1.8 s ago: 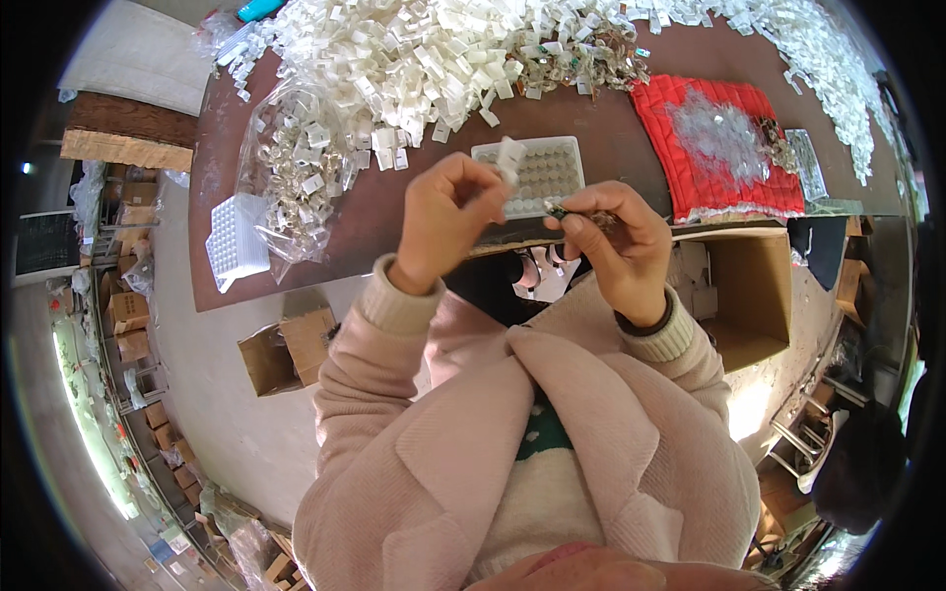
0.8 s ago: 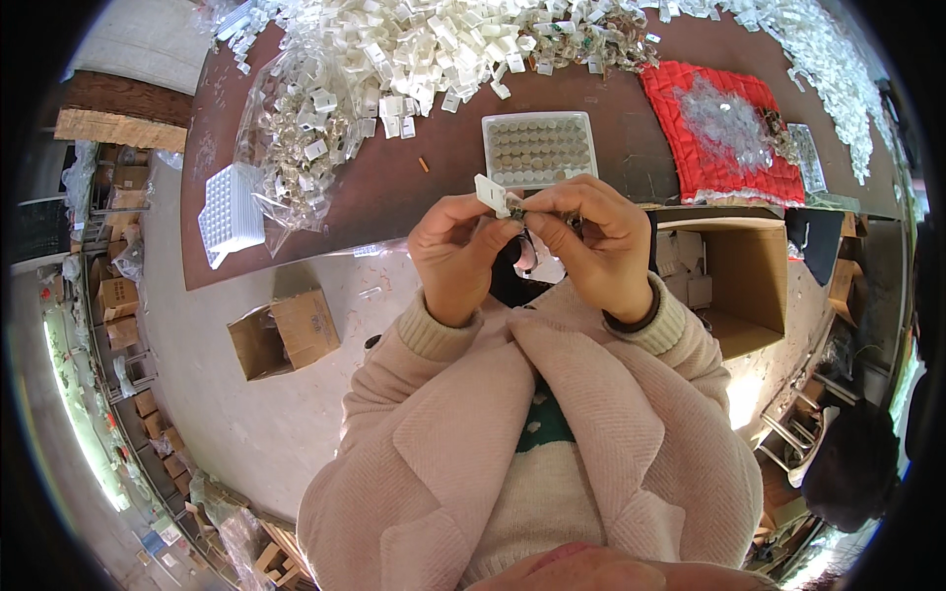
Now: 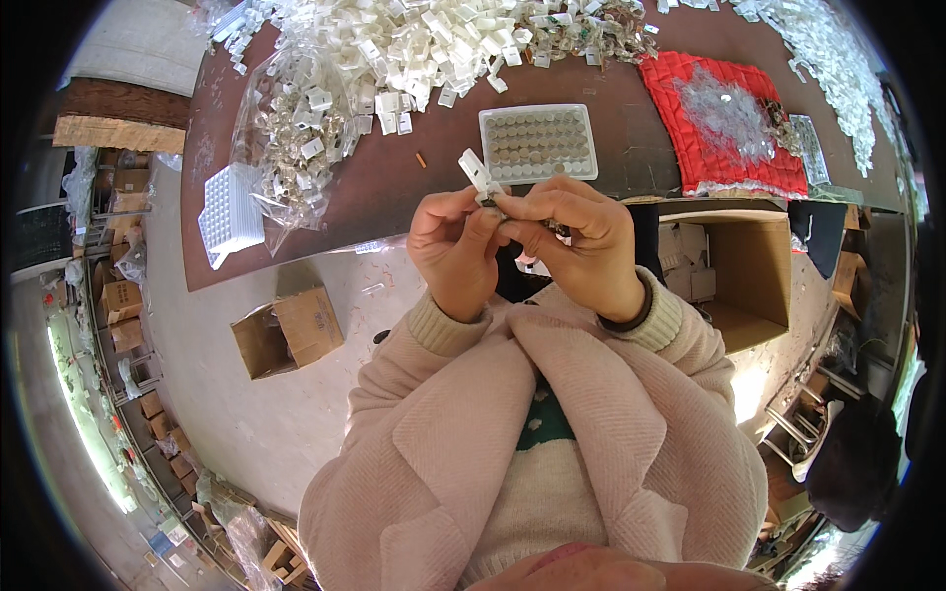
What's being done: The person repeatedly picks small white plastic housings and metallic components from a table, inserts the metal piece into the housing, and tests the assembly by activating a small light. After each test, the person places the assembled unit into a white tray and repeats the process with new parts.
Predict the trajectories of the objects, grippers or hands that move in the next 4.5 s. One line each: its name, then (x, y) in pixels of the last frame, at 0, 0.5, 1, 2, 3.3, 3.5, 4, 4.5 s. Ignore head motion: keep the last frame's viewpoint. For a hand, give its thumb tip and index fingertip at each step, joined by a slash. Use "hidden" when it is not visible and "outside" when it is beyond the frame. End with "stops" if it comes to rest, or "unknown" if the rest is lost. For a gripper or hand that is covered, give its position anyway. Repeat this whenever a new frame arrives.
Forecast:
white hinged plastic housing: (480, 179) (493, 166) (486, 178) (479, 188) (499, 190) (501, 182) (507, 185) (503, 195)
metal keychain light component: (544, 225) (521, 226) (525, 222) (539, 215) (520, 234) (523, 232) (524, 241) (521, 242)
left hand: (483, 210)/(467, 191) (491, 203)/(486, 176) (491, 209)/(476, 189) (484, 215)/(463, 200) (483, 205)/(489, 193) (486, 198)/(491, 184) (496, 209)/(502, 190) (490, 212)/(493, 198)
right hand: (512, 231)/(503, 200) (528, 210)/(515, 188) (524, 227)/(511, 199) (523, 215)/(529, 192) (567, 161)/(561, 150) (564, 164)/(559, 150) (533, 204)/(523, 187) (539, 202)/(523, 179)

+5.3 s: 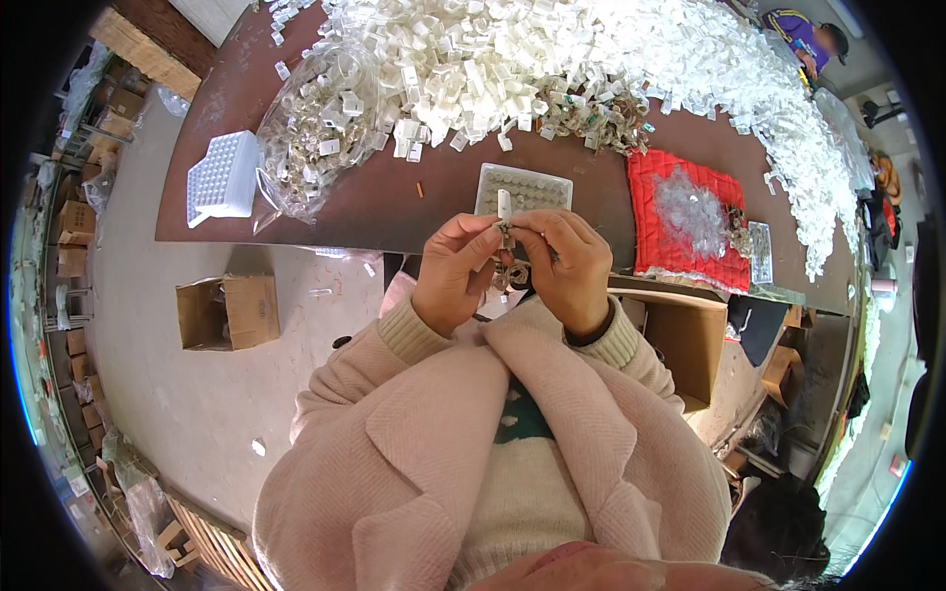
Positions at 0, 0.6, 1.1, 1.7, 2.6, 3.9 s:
white hinged plastic housing: (504, 216) (505, 245) (494, 300) (479, 298) (502, 293) (482, 260)
metal keychain light component: (507, 272) (498, 310) (484, 348) (472, 342) (499, 322) (481, 291)
left hand: (486, 233)/(490, 224) (482, 260)/(489, 252) (471, 288)/(482, 287) (462, 294)/(486, 280) (490, 288)/(501, 283) (470, 256)/(473, 246)
right hand: (523, 228)/(523, 221) (519, 275)/(520, 251) (502, 318)/(502, 308) (492, 325)/(491, 313) (661, 241)/(664, 237) (497, 255)/(495, 247)

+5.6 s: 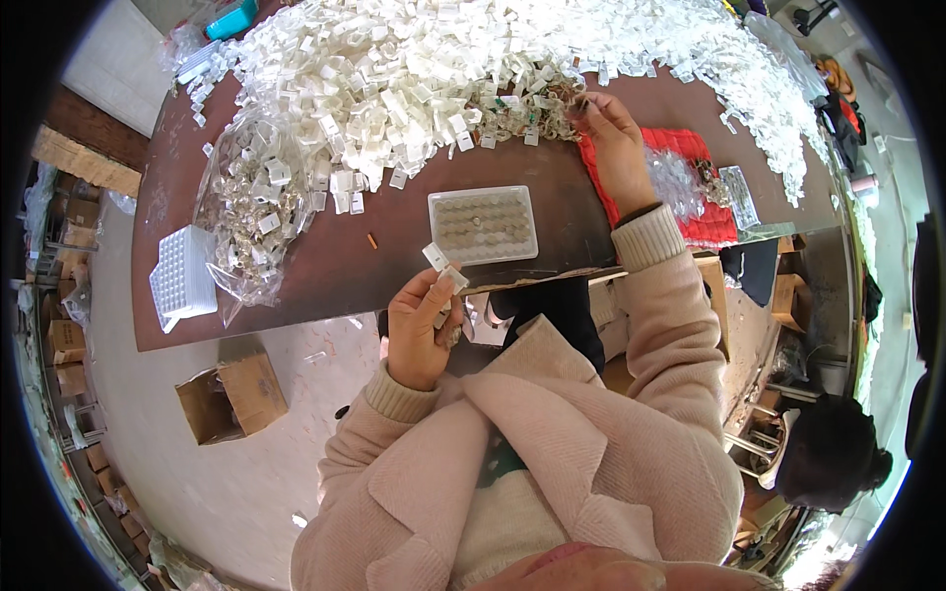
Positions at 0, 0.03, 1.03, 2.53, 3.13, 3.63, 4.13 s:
white hinged plastic housing: (445, 266) (445, 267) (455, 301) (439, 292) (431, 283) (444, 277) (436, 265)
metal keychain light component: (578, 111) (583, 110) (486, 305) (467, 332) (463, 326) (468, 312) (458, 304)
left hand: (441, 276)/(457, 267) (443, 276)/(458, 267) (457, 319)/(462, 288) (447, 322)/(431, 308) (432, 310)/(423, 298) (433, 295)/(434, 285) (424, 286)/(427, 271)
right hand: (584, 107)/(570, 98) (587, 108)/(573, 98) (499, 306)/(484, 280) (470, 329)/(465, 303) (461, 322)/(459, 302) (502, 240)/(496, 227) (479, 239)/(471, 227)

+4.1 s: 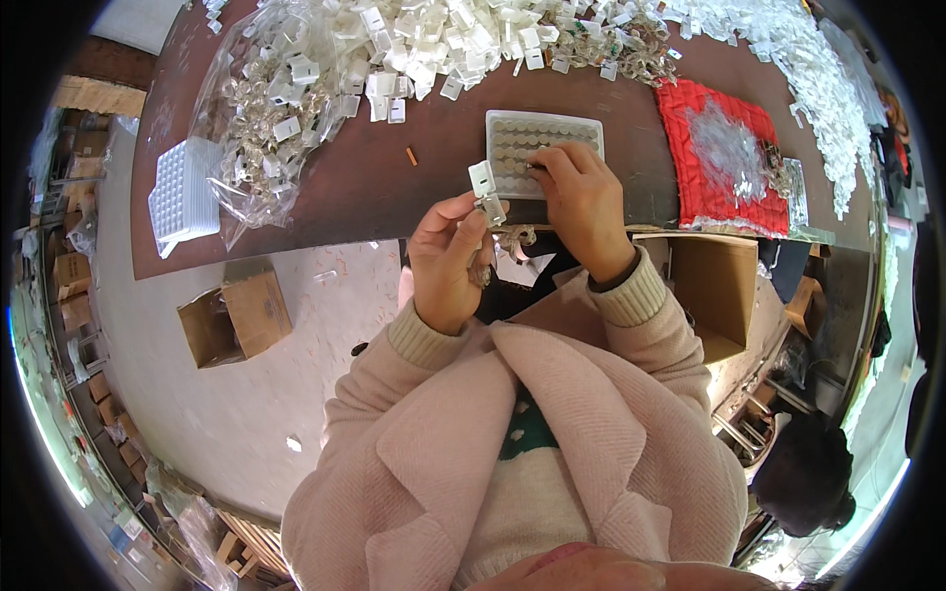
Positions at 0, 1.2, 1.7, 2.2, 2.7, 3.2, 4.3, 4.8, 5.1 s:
white hinged plastic housing: (486, 194) (485, 195) (475, 201) (509, 220) (493, 242) (489, 234) (549, 240) (540, 246) (523, 244)
metal keychain light component: (507, 242) (497, 249) (491, 266) (511, 290) (499, 307) (504, 296) (553, 287) (536, 293) (517, 293)
left hand: (470, 216)/(475, 199) (469, 216)/(470, 200) (462, 221)/(479, 213) (483, 249)/(501, 230) (467, 238)/(491, 210) (476, 230)/(491, 221) (531, 240)/(536, 222) (523, 248)/(522, 232) (510, 243)/(509, 228)
right hand: (538, 171)/(532, 156) (526, 175)/(521, 159) (503, 233)/(500, 220) (527, 218)/(520, 200) (516, 263)/(510, 250) (540, 278)/(517, 244) (590, 234)/(588, 230) (568, 241)/(564, 237) (545, 239)/(542, 230)

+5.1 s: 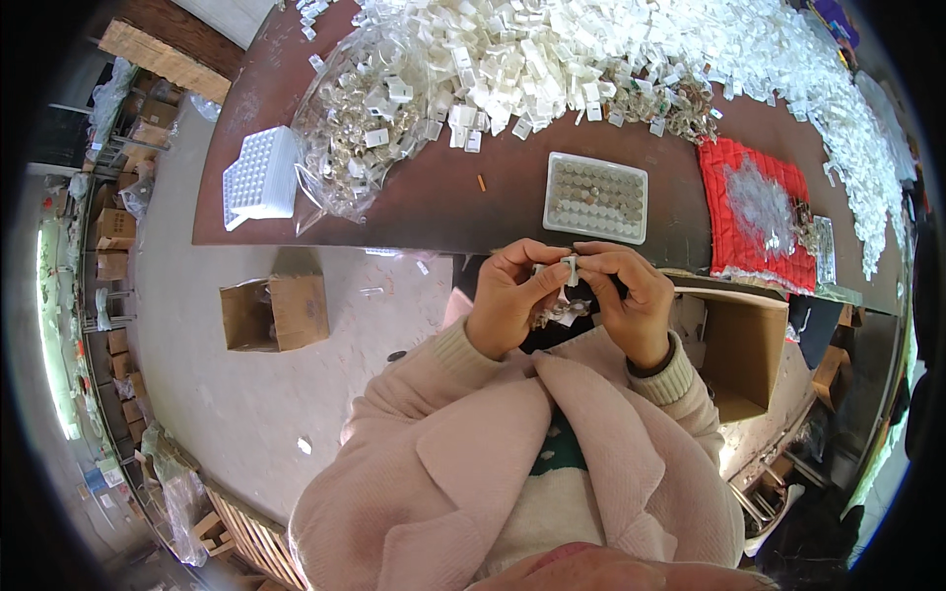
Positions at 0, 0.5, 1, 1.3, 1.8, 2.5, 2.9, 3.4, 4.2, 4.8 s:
white hinged plastic housing: (569, 270) (342, 128) stops
white hinged plastic housing: hidden hidden (518, 164) (568, 232) (540, 221) (573, 234) (565, 248) (551, 248) (547, 256) (539, 249)
metal keychain light component: hidden hidden hidden hidden hidden (656, 206) (589, 252) (586, 262) (568, 275) (557, 277)
left hand: (558, 267)/(558, 254) (455, 132)/(436, 115) (491, 181)/(499, 164) (558, 242)/(558, 199) (539, 237)/(550, 217) (567, 251)/(582, 226) (562, 273)/(573, 241) (552, 273)/(555, 240) (551, 286)/(551, 252) (547, 282)/(536, 253)
right hand: (589, 267)/(587, 258) (598, 261)/(598, 252) (594, 253)/(601, 231) (583, 254)/(591, 233) (672, 122)/(664, 104) (648, 207)/(658, 190) (602, 264)/(599, 246) (596, 273)/(598, 254) (583, 283)/(580, 264) (568, 295)/(566, 272)

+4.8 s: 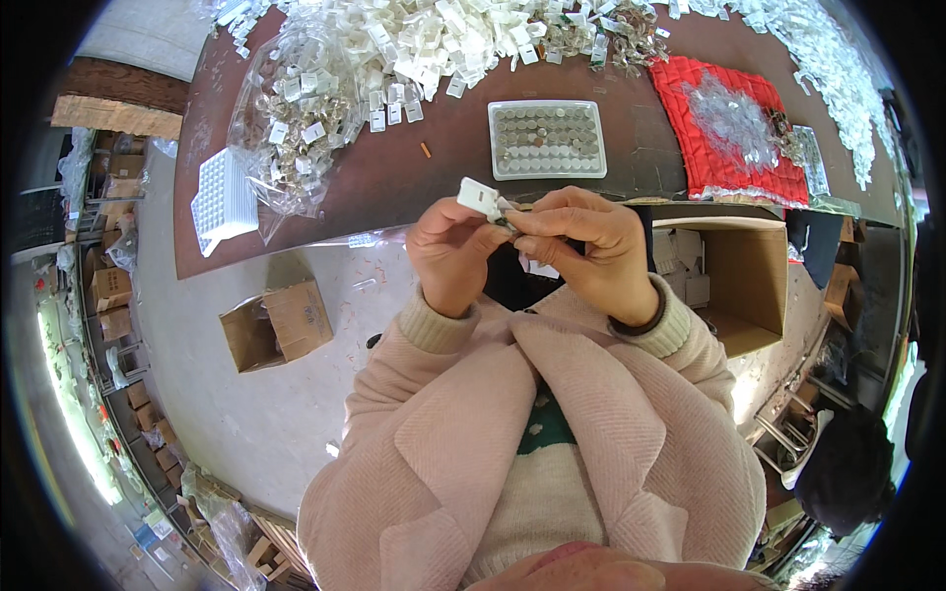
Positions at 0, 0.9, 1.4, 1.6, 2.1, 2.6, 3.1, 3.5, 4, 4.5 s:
white hinged plastic housing: (485, 201) (481, 194) (460, 181) (459, 180) (460, 174) (467, 165) (494, 155) (490, 154) (485, 165) (479, 168)
metal keychain light component: (510, 226) (513, 234) (490, 225) (483, 228) (480, 223) (481, 217) (507, 202) (509, 207) (509, 224) (501, 223)
left hand: (503, 233)/(484, 206) (486, 224)/(471, 214) (456, 202)/(451, 192) (453, 201)/(449, 191) (456, 195)/(450, 183) (460, 187)/(456, 174) (484, 175)/(481, 165) (486, 179)/(483, 166) (480, 190)/(480, 177) (466, 187)/(468, 177)
right hand: (526, 242)/(515, 218) (516, 231)/(517, 207) (517, 162)/(509, 143) (510, 159)/(505, 144) (512, 157)/(506, 143) (510, 165)/(499, 152) (525, 170)/(514, 152) (528, 177)/(508, 156) (518, 191)/(496, 164) (549, 146)/(540, 132)

